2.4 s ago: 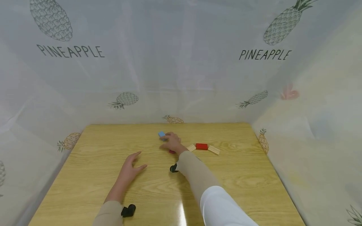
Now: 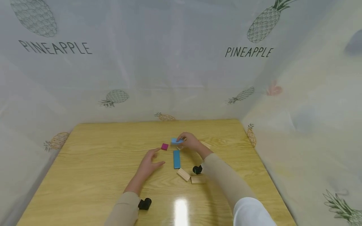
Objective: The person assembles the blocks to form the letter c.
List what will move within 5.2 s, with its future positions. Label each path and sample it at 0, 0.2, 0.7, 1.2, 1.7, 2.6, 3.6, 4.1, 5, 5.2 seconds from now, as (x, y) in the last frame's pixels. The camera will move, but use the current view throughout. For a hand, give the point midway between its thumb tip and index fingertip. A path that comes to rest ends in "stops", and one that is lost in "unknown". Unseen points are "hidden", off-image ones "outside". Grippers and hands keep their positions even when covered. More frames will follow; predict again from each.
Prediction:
light blue rectangular block: (177, 142) (180, 142) (191, 149) (200, 156) (205, 161) (210, 170) (212, 174) stops
left hand: (162, 157) (167, 157) (175, 159) (179, 163) stops
right hand: (178, 145) (182, 146) (193, 152) (202, 159) (207, 165) (210, 173) (212, 178) stops

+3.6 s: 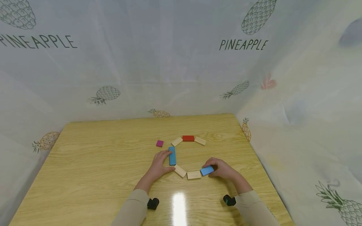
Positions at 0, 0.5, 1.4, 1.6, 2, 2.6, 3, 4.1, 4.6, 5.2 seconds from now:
right hand: (207, 174) (207, 172) (206, 174) (206, 174) (206, 174) (206, 173) (208, 164) (174, 142) (162, 145) (155, 145)

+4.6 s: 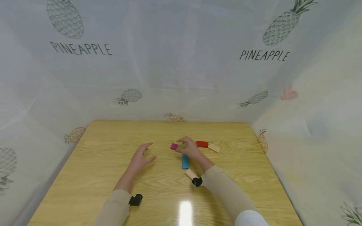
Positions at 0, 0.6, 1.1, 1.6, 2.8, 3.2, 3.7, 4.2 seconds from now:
small magenta square block: (174, 147) (174, 146) (173, 146) (174, 146) (193, 152) (203, 155) (212, 161) (221, 164)
left hand: (153, 151) (148, 156) (147, 157) (150, 157) (170, 156) (178, 159) (185, 162) (188, 163)
right hand: (177, 147) (171, 147) (171, 149) (172, 149) (192, 155) (201, 158) (211, 163) (220, 166)

